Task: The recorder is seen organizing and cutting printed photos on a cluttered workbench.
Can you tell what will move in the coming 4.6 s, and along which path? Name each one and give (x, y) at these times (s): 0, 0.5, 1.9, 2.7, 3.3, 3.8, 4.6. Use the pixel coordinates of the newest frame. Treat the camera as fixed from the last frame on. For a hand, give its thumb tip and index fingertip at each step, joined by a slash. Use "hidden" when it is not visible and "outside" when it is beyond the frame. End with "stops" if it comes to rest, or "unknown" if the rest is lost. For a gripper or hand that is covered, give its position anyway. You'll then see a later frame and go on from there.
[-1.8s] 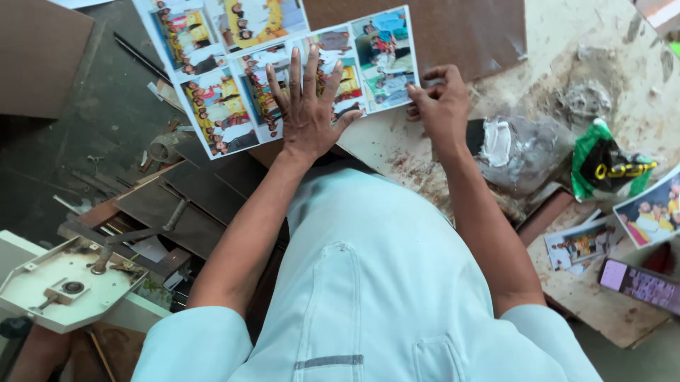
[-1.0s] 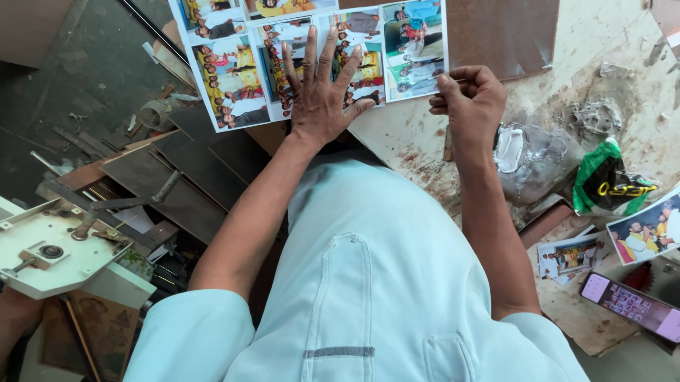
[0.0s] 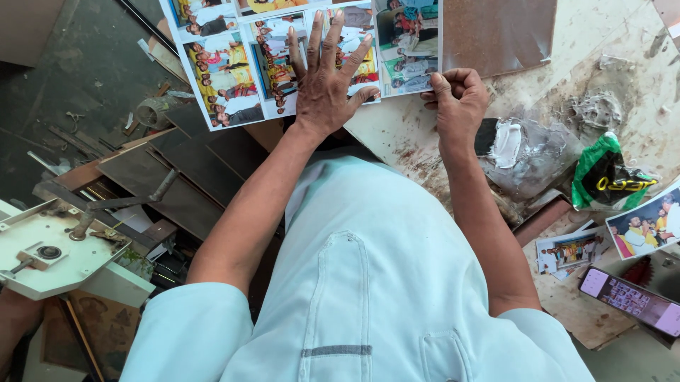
black glue scraper: (487, 137) (487, 137) (487, 137) (474, 141) (457, 145) stops
group photo under a blue signboard: (568, 251) (568, 251) (568, 251) (568, 251) (568, 251) (574, 269) (587, 117)
left hand: (380, 92)/(372, 40) (383, 84)/(378, 32) (391, 91)/(375, 30) (424, 102)/(398, 27) (480, 117)/(477, 27) (443, 120)/(437, 48) (421, 105)/(427, 58)
right hand: (437, 74)/(442, 78) (434, 75)/(441, 80) (428, 73)/(438, 80) (528, 136)/(530, 145) (551, 283)/(555, 303) (544, 279)/(546, 282) (600, 154)/(593, 151)

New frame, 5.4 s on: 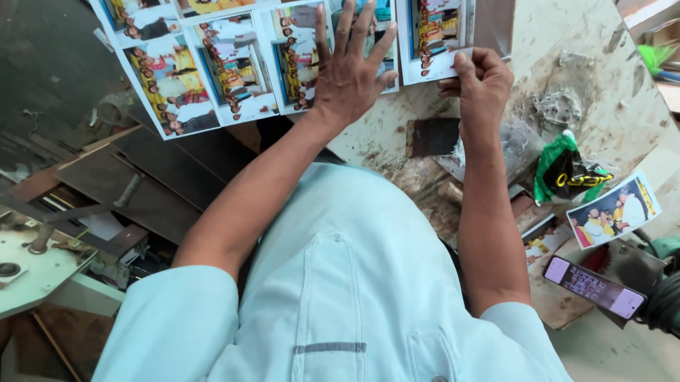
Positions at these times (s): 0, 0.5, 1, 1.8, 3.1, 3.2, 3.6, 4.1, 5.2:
group photo under a blue signboard: (436, 32) (432, 35) (431, 33) (433, 32) (479, 9) (512, 0) (467, 2) outside outside
left hand: (390, 71)/(391, 30) (393, 73)/(393, 25) (399, 73)/(393, 24) (397, 74)/(394, 22) outside outside outside outside outside
right hand: (461, 53)/(457, 54) (455, 56)/(452, 59) (452, 56)/(449, 59) (452, 58)/(449, 60) (487, 52)/(488, 56) (505, 55)/(505, 60) (472, 44)/(468, 51) (453, 6)/(453, 11) outside/(458, 2)

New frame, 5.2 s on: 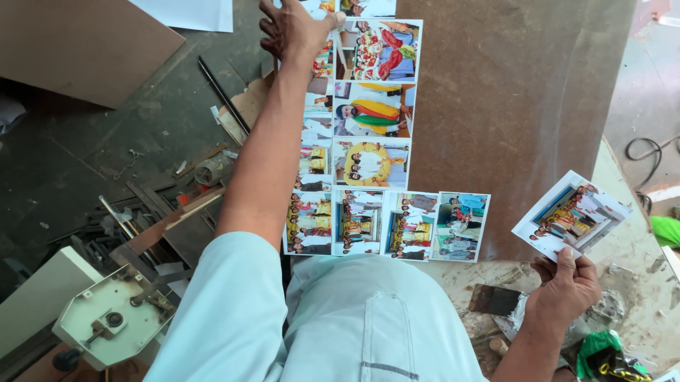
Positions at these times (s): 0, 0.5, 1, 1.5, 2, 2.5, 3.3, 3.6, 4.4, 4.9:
group photo under a blue signboard: (572, 218) (564, 195) (570, 186) (564, 184) (569, 182) (568, 182) (569, 184) (570, 184) (572, 185) (590, 183)
group photo with yellow and blue: (319, 7) (321, 9) (316, 5) (312, 1) (312, 1) (312, 1) (312, 1) (312, 1) (316, 7) outside
left hand: (338, 21)/outside outside unknown
right hand: (568, 249)/(566, 249) (569, 235)/(568, 235) (574, 229)/(569, 232) (571, 226)/(566, 229) (573, 226)/(570, 229) (572, 225)/(567, 228) (573, 228)/(570, 229) (572, 227)/(570, 228) (575, 229)/(572, 231) (592, 233)/(593, 229)

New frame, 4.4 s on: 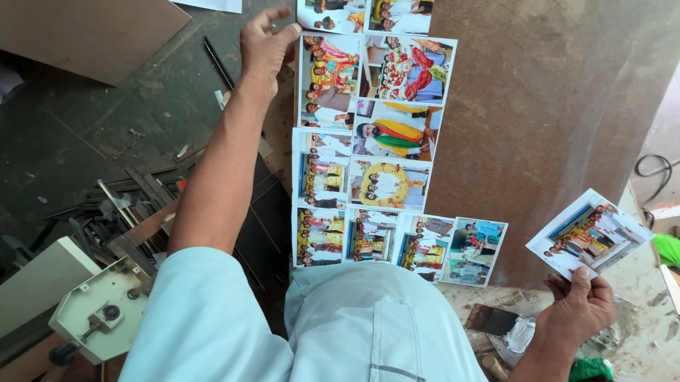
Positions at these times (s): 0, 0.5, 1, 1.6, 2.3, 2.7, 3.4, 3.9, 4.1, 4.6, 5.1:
group photo under a blue signboard: (590, 235) (600, 231) outside outside outside outside outside outside outside outside hidden
group photo with yellow and blue: (334, 15) outside (497, 150) outside (639, 310) stops
photo of people in yellow and white: hidden hidden hidden outside outside outside outside outside (609, 380) outside outside
left hand: (298, 27)/(294, 16) (303, 15)/(315, 22) unknown
right hand: (584, 269)/(580, 269) (601, 276)/(603, 271) outside outside outside outside (606, 301)/(607, 294) (610, 320)/(611, 313) outside outside outside

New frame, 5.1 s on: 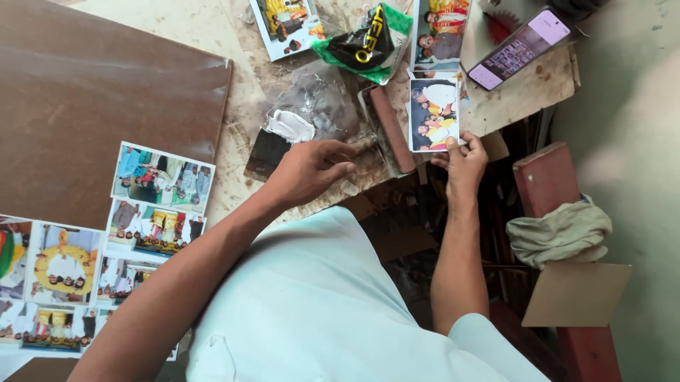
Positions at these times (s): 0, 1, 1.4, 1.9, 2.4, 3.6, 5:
photo of people in yellow and white: (435, 115) (448, 95) (448, 95) (448, 95) (448, 95) hidden hidden
photo of couple in red and grey: (441, 32) (453, 55) (542, 20) (446, 115) stops
pale photo with orange and blue figures: hidden hidden (447, 40) (449, 36) (490, 20) (467, 85) (446, 71)
group photo with trees and scarves: hidden hidden hidden hidden hidden (390, 52) (363, 78)
left hand: (351, 168)/(351, 153) (326, 151)/(324, 133) (327, 144)/(324, 127) (329, 148)/(325, 131) (320, 126)/(317, 109) (351, 27)/(359, 35) (330, 109)/(345, 65)
right hand: (452, 137)/(458, 133) (467, 45)/(482, 28) (559, 19)/(569, 15) (464, 35)/(485, 23) (500, 9)/(508, 4) (491, 78)/(491, 67) (392, 60)/(381, 64)

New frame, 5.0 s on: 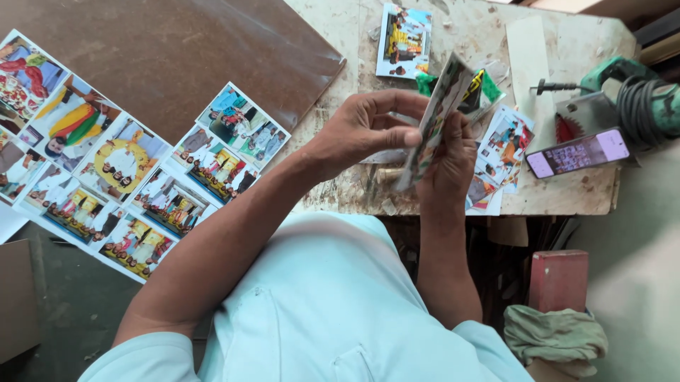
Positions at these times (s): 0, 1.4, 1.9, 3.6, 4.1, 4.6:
group photo with trees and scarves: (433, 122) (429, 164) hidden (5, 208) stops
group photo with purple shawl: hidden (98, 151) outside outside outside outside
left hand: (412, 136)/(430, 106) (87, 180)/(87, 166) outside unknown
right hand: (459, 119)/(448, 118) (430, 121)/(437, 118) outside outside outside outside

